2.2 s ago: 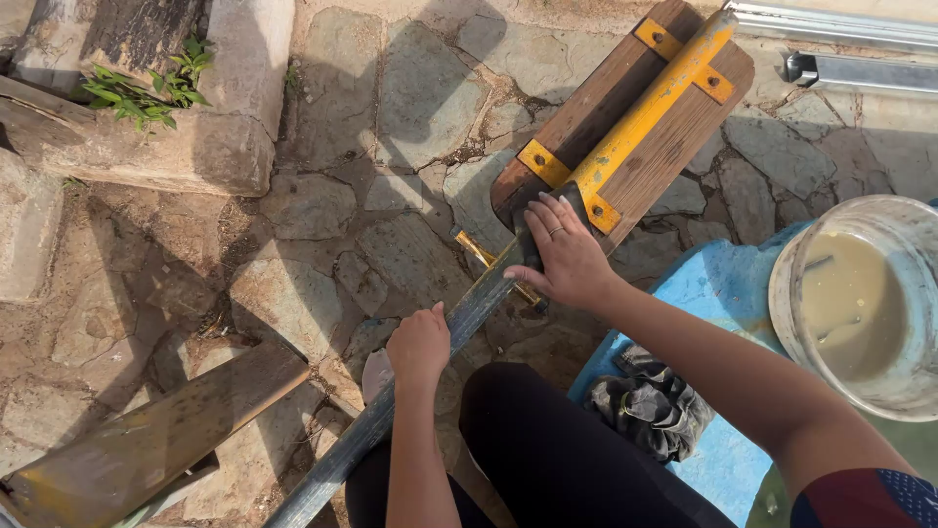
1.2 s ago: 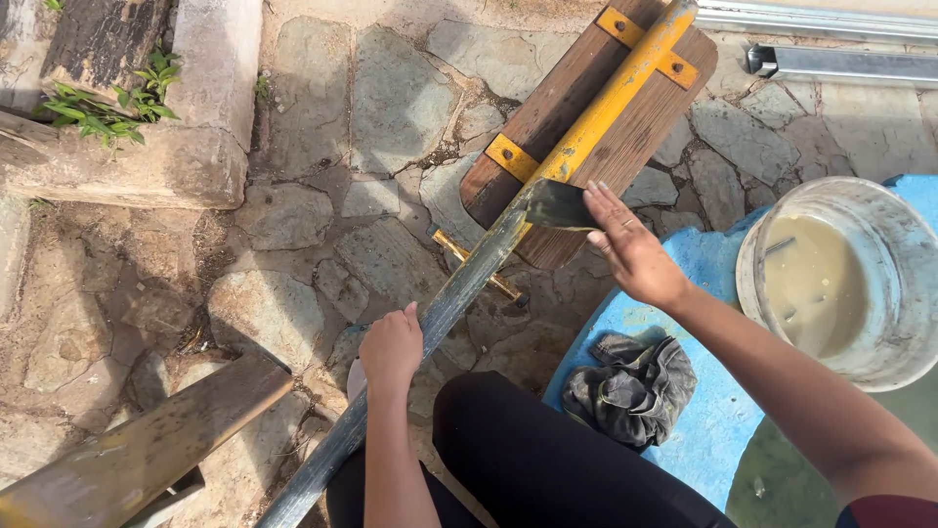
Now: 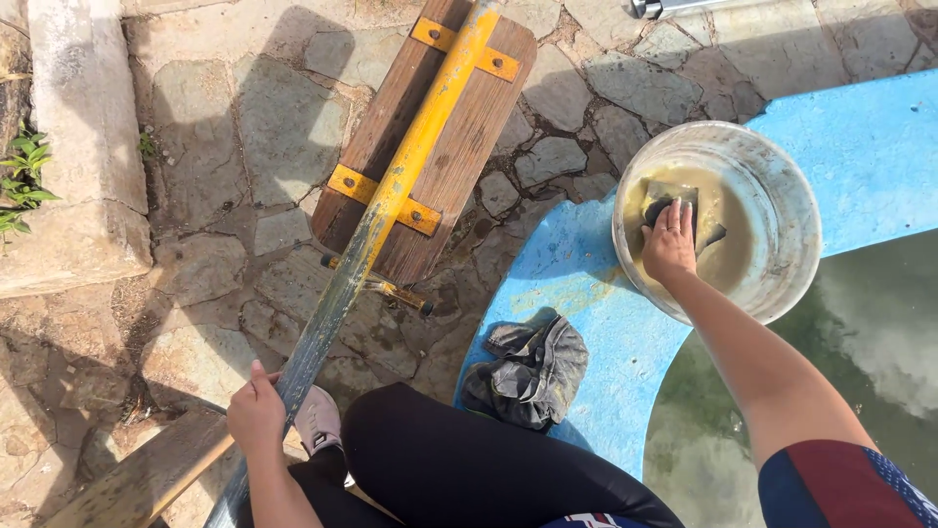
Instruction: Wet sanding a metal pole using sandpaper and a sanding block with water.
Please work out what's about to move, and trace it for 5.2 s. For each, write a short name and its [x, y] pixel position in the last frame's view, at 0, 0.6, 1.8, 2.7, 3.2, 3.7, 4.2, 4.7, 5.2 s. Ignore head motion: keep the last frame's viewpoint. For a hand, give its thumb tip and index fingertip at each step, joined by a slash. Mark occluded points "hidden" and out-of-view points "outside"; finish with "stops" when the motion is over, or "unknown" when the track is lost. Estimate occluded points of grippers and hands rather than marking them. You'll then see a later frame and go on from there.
dark sandpaper sheet: [670, 205] [675, 204] [394, 171] [386, 194] [356, 259] [361, 233] [331, 298] [365, 213] [340, 254]
left hand: [254, 363]/[285, 380] [253, 362]/[285, 378] [284, 345]/[310, 376] [295, 342]/[319, 371] [289, 344]/[315, 375] [292, 346]/[315, 379] [288, 345]/[312, 379] [290, 347]/[315, 378] [284, 346]/[306, 380]
right hand: [645, 226]/[668, 206] [639, 208]/[683, 194] [374, 189]/[369, 155] [358, 210]/[366, 190] [334, 281]/[332, 267] [337, 247]/[340, 235] [310, 326]/[304, 311] [351, 218]/[372, 180] [329, 257]/[360, 222]

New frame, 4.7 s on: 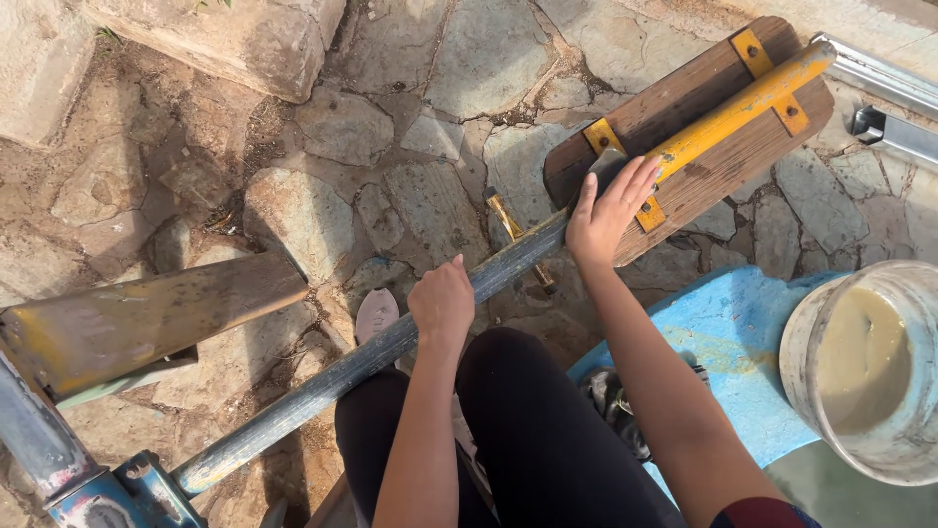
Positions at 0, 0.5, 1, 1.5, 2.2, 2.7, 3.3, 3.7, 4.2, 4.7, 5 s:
dark sandpaper sheet: [608, 179] [572, 204] [569, 201] [629, 161] [677, 153] [658, 168] [565, 233] [619, 193] [555, 221] [555, 214] [550, 221]
right hand: [590, 175]/[640, 154] [559, 201]/[615, 187] [554, 200]/[602, 180] [609, 157]/[649, 133] [637, 149]/[664, 126] [616, 181]/[632, 161] [524, 251]/[521, 231] [583, 197]/[583, 184] [529, 229]/[552, 192] [543, 214]/[589, 190] [541, 221]/[580, 196]

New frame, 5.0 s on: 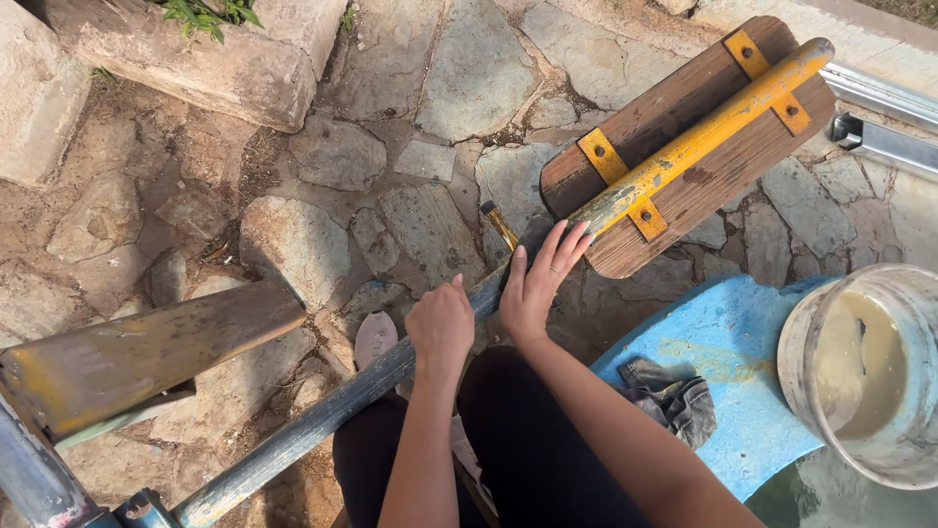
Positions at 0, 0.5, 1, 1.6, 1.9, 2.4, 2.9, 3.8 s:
dark sandpaper sheet: [541, 243] [585, 225] [538, 264] [584, 227] [588, 224] [596, 217] [578, 227] [619, 193]
right hand: [532, 244]/[569, 217] [550, 229]/[557, 220] [503, 286]/[504, 262] [547, 238]/[549, 220] [541, 236]/[551, 222] [551, 228]/[563, 210] [533, 241]/[549, 213] [603, 184]/[653, 175]

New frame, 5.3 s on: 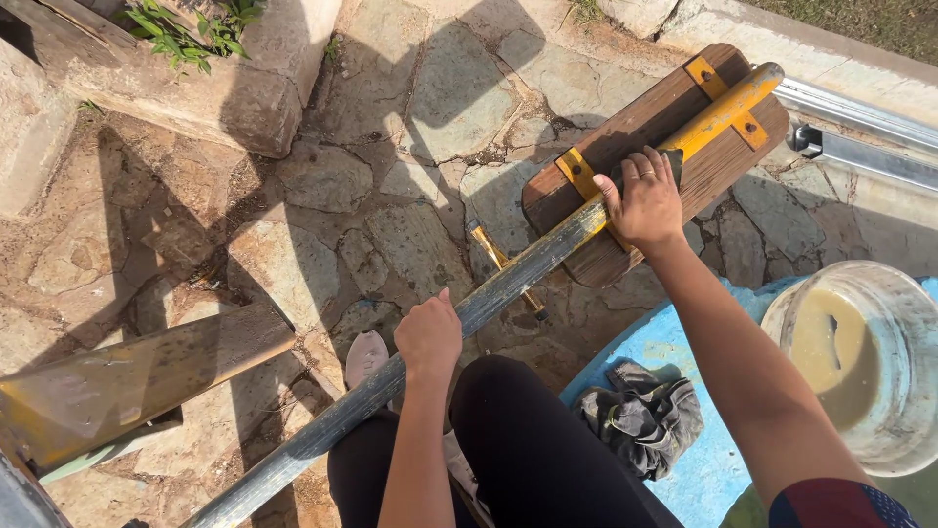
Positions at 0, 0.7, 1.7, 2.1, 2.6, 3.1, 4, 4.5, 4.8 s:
dark sandpaper sheet: [649, 172] [653, 171] [614, 199] [534, 264] [600, 216] [502, 288] [579, 208] [601, 195] [608, 185]
right hand: [592, 180]/[623, 163] [607, 193]/[631, 158] [558, 237]/[579, 200] [486, 319]/[497, 267] [560, 234]/[571, 206] [466, 320]/[465, 292] [555, 210]/[601, 192] [578, 196]/[623, 183] [585, 184]/[630, 171]

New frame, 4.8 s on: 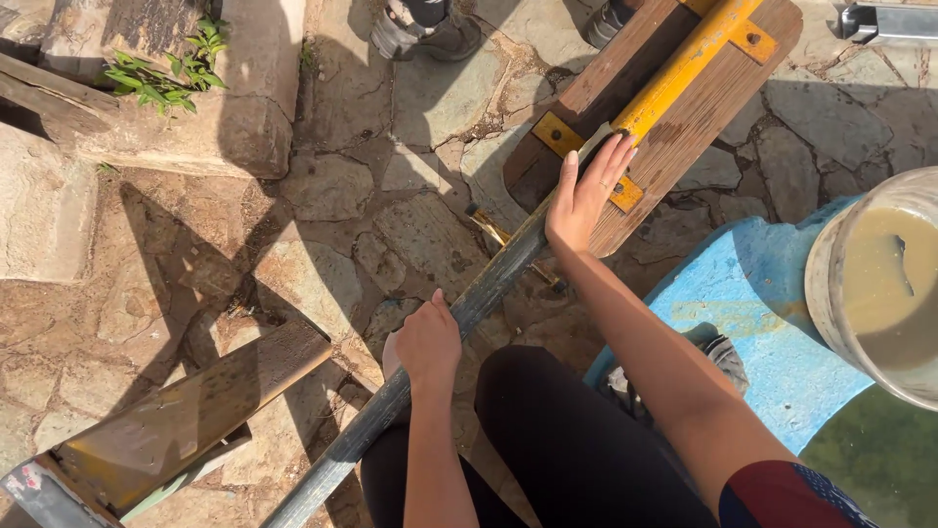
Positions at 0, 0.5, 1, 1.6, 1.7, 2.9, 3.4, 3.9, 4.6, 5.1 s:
dark sandpaper sheet: [596, 153] [589, 171] [538, 219] [568, 175] [600, 143] [602, 159] [645, 115] [631, 151] [634, 147] [603, 172]
right hand: [571, 156]/[618, 132] [565, 168]/[618, 145] [512, 233]/[558, 201] [541, 183]/[585, 152] [582, 145]/[625, 118] [555, 168]/[595, 131] [577, 121]/[622, 88] [545, 184]/[586, 142] [562, 207]/[592, 145] [550, 230]/[564, 176]

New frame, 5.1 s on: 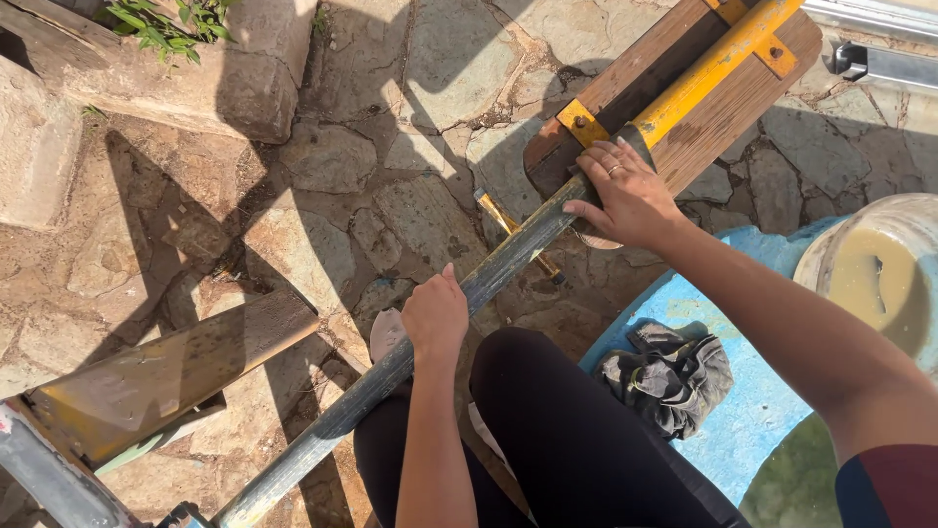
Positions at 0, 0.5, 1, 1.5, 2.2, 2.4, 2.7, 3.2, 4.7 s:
dark sandpaper sheet: [620, 158] [593, 181] [545, 237] [554, 217] [500, 256] [554, 201] [584, 183] [545, 221] [565, 193]
left hand: [445, 266]/[452, 307] [447, 264]/[455, 305] [448, 260]/[458, 301] [462, 257]/[472, 296] [454, 257]/[464, 297] [453, 263]/[461, 305] [449, 264]/[454, 302] [439, 270]/[443, 307] [447, 268]/[448, 312]
right hand: [563, 211]/[580, 160] [528, 229]/[551, 183] [487, 279]/[489, 251] [517, 237]/[513, 222] [493, 268]/[515, 224] [529, 209]/[578, 183] [558, 192]/[610, 168] [520, 238]/[567, 202] [535, 205]/[589, 174]

